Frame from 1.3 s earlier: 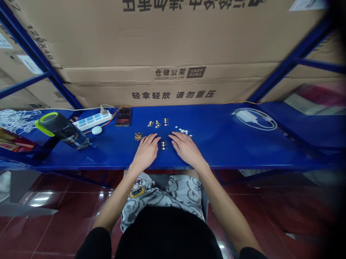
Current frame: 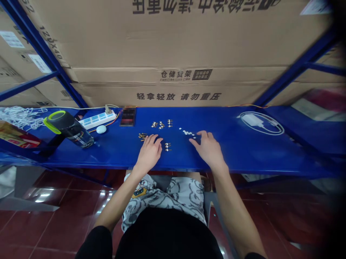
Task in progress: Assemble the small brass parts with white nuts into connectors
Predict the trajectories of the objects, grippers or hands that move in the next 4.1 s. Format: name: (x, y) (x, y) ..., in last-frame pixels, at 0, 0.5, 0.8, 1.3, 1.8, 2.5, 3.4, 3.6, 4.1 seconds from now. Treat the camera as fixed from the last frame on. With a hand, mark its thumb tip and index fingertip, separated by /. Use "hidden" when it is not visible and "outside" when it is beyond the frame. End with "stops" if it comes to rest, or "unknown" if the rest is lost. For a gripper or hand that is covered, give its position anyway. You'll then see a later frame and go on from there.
small brass pin: hidden hidden (139, 140) (150, 143) (163, 142) (167, 142) stops
small white nut: (195, 137) (195, 136) (194, 136) (184, 137) (175, 140) (171, 142) stops
left hand: (160, 144)/(162, 139) (152, 142)/(151, 139) (138, 142)/(139, 139) (147, 143)/(147, 145) (159, 141)/(160, 143) (164, 143)/(165, 143) stops
right hand: (191, 138)/(197, 135) (195, 137)/(195, 134) (196, 137)/(194, 137) (185, 137)/(184, 137) (176, 140)/(176, 139) (171, 143)/(170, 142) (171, 144)/(168, 143) (170, 145)/(166, 144) (171, 144)/(170, 143)

